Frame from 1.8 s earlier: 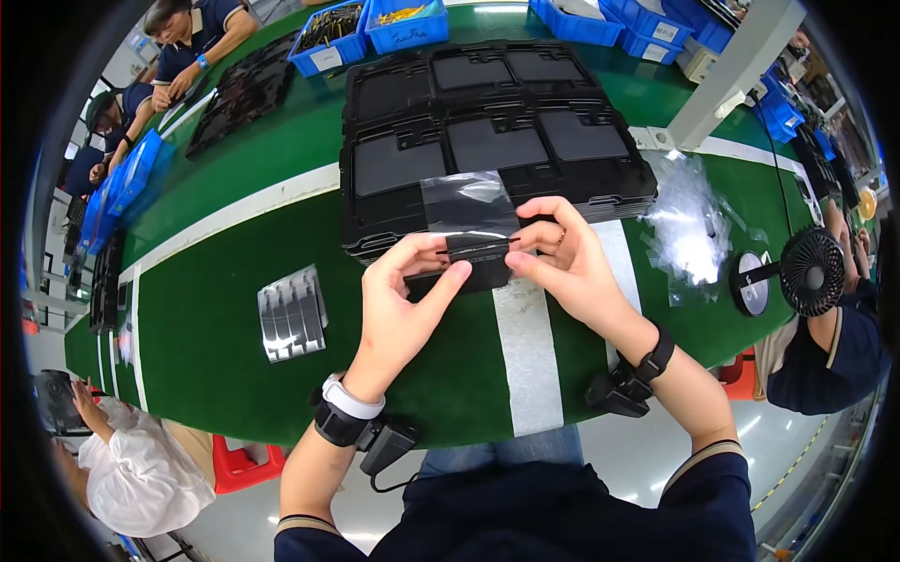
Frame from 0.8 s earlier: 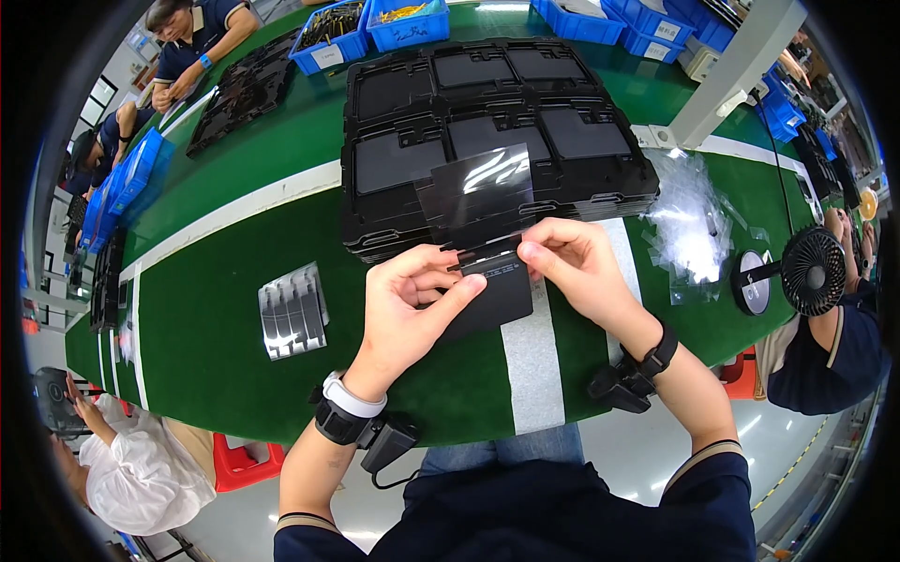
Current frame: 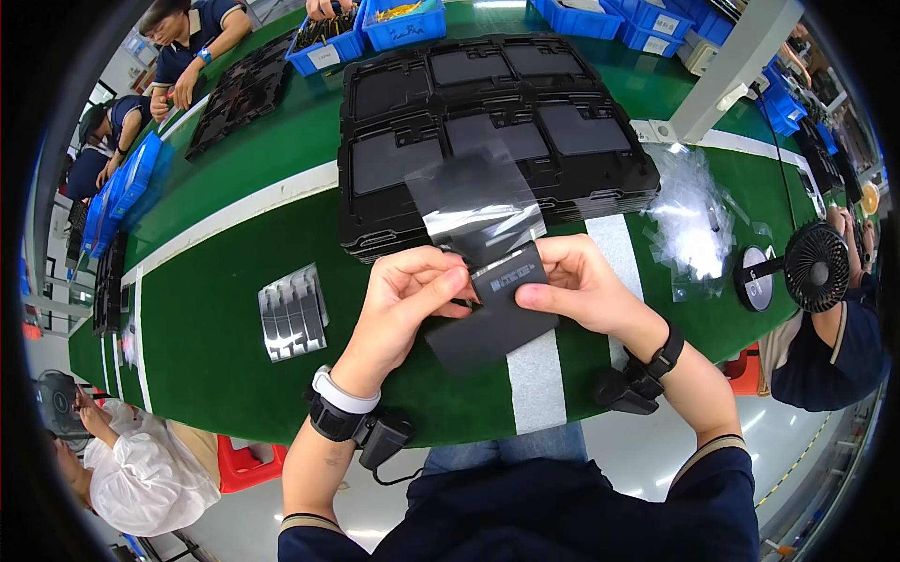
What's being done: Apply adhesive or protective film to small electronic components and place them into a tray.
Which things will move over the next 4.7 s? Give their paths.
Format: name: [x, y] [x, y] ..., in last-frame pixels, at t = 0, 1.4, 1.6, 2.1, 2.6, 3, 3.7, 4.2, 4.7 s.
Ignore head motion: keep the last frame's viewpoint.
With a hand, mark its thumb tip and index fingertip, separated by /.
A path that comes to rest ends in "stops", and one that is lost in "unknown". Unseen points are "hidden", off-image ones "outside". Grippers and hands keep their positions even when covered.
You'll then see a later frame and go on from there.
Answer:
flat black L-shaped battery: [499, 312] [490, 269] [488, 297] [493, 278] [450, 261] [475, 274] [475, 282] [486, 310] [488, 333]
clear film sheet with black adhesive strips: [475, 201] [500, 180] [477, 196] [492, 192] [468, 251] [472, 345] stops
left hand: [453, 272]/[466, 266] [474, 294]/[477, 245] [464, 285]/[463, 274] [470, 268]/[465, 263] [431, 249]/[425, 237] [448, 259]/[445, 258] [455, 263]/[450, 265] [480, 291]/[468, 294] [476, 293]/[482, 304]
right hand: [516, 300]/[490, 272] [509, 256]/[507, 250] [504, 286]/[490, 267] [499, 275]/[494, 266] [527, 270]/[542, 285] [516, 276]/[498, 220] [520, 277]/[501, 246] [507, 283]/[525, 288] [513, 312]/[474, 278]

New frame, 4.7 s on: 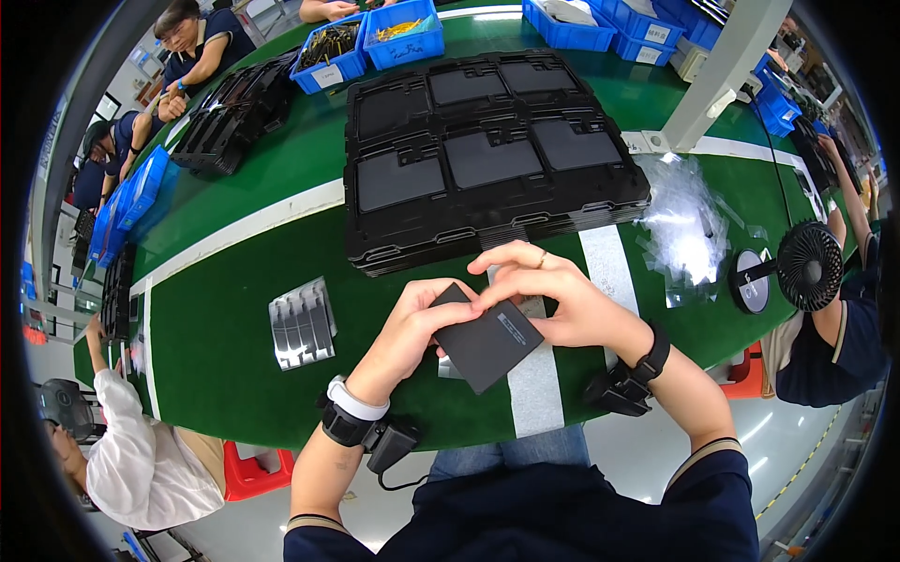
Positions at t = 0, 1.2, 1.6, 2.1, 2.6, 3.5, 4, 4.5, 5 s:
flat black L-shaped battery: [485, 339] [472, 261] [483, 287] [485, 262] [396, 119] [386, 96] stops
left hand: [475, 302]/[481, 313] [450, 268]/[464, 261] [457, 281]/[445, 222] [457, 272]/[425, 219] [495, 295]/[492, 282] [502, 290]/[497, 280] [492, 289]/[489, 278] [486, 290]/[485, 278] [471, 290]/[469, 279]
right hand: [511, 320]/[473, 289] [504, 287]/[492, 220] [514, 290]/[498, 238] [519, 265]/[513, 204] [415, 123]/[425, 101] outside outside outside [550, 526]/[554, 533]

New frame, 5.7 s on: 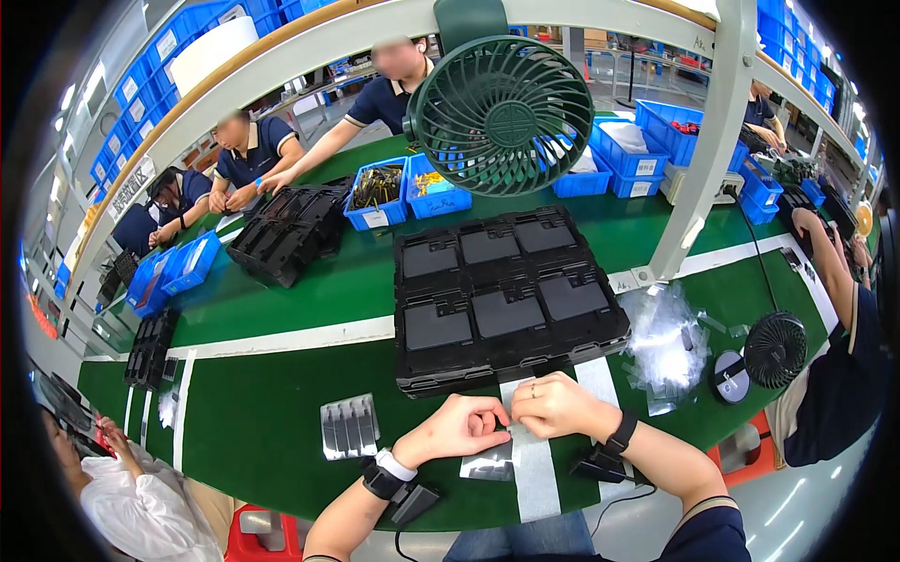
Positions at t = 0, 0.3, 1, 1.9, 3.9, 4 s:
left hand: [506, 437]/[503, 430] [499, 440]/[499, 427] [509, 428]/[507, 422] [502, 428]/[502, 423] [489, 426]/[489, 423] [489, 427]/[490, 423]
right hand: [522, 416]/[524, 417] [522, 420]/[523, 421] [561, 481]/[560, 453] [508, 561]/[509, 541] outside outside

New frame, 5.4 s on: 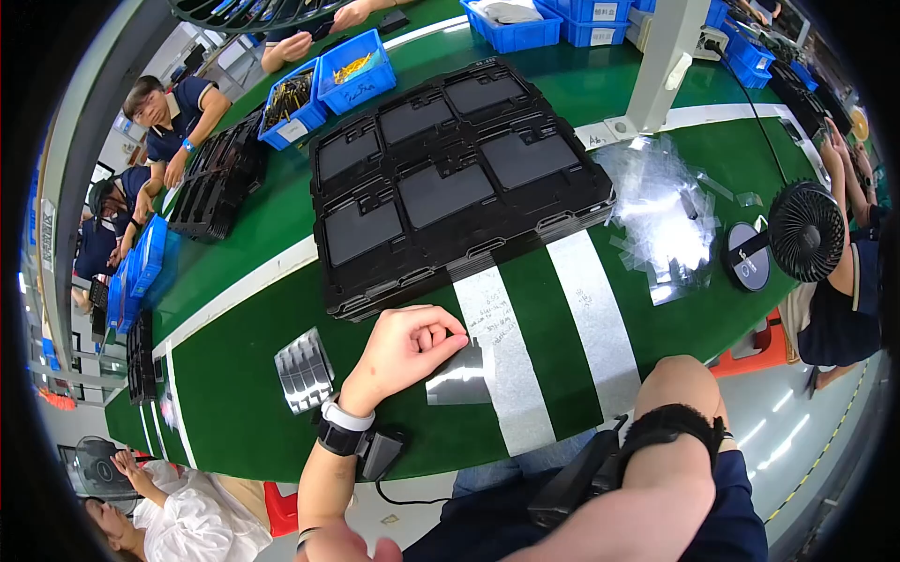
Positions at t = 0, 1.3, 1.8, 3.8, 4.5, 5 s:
clear film sheet with black adhesive strips: [458, 377] [458, 377] [458, 377] [453, 319] [467, 335] [469, 356]
left hand: [460, 342]/[458, 337] [465, 357]/[468, 333] [476, 355]/[470, 333] [457, 320]/[449, 308] [466, 324]/[468, 322] [472, 349]/[449, 344]
right hand: outside [455, 413]/[446, 405] [488, 337]/[486, 341] [471, 303]/[462, 295] [462, 319]/[474, 305] [476, 275]/[480, 272]

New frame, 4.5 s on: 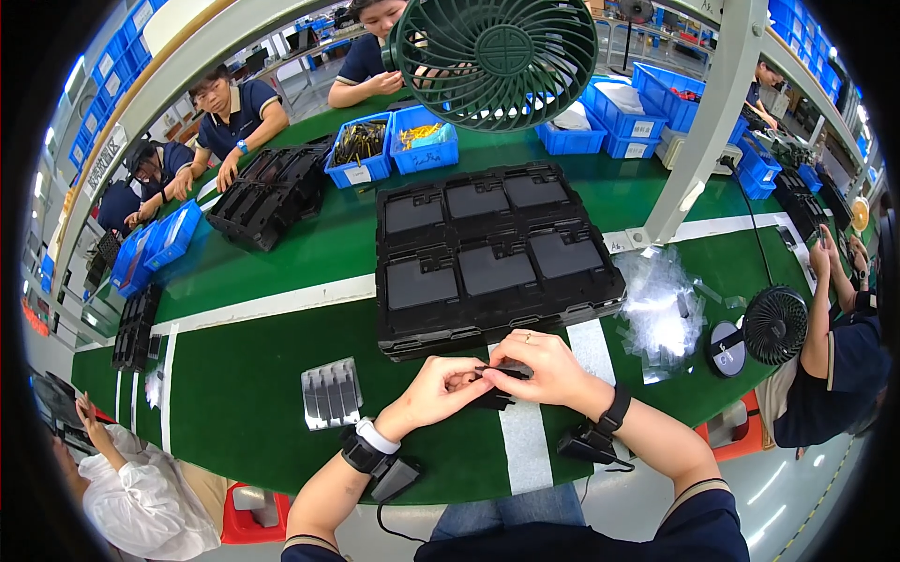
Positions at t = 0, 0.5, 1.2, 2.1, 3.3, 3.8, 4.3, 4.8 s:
clear film sheet with black adhesive strips: [492, 388] [490, 406] [492, 417] stops
tiny clear film strip: hidden [501, 332] [493, 347] [492, 379] [493, 380] [493, 383] [484, 385] [485, 380]
left hand: [486, 382]/[488, 381] [489, 403]/[469, 396] [477, 360]/[478, 370] [475, 360]/[477, 377] [472, 360]/[464, 376] [478, 367]/[470, 381] stops
right hand: [488, 375]/[499, 366] [508, 340]/[512, 339] [505, 342]/[504, 341] [493, 369]/[491, 362] [491, 370]/[491, 365] [495, 373]/[498, 370] [487, 388]/[502, 384] [489, 386]/[500, 382]

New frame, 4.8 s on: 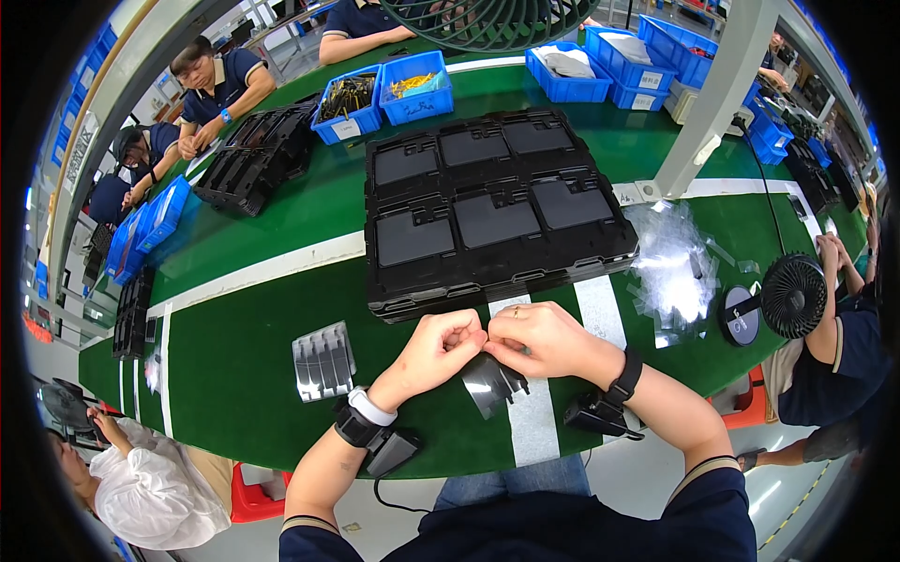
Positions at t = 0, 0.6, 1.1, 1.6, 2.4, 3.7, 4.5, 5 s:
left hand: [481, 335]/[467, 347] [485, 337]/[479, 344] [486, 336]/[482, 343] [506, 346]/[478, 355] [398, 278]/[399, 268] [407, 278]/[394, 246] unknown
right hand: [491, 348]/[503, 344] [493, 349]/[509, 346] [493, 350]/[509, 347] [625, 193]/[632, 177] [638, 210]/[640, 202] [502, 334]/[496, 323] [496, 369]/[486, 341] [495, 365]/[487, 339]

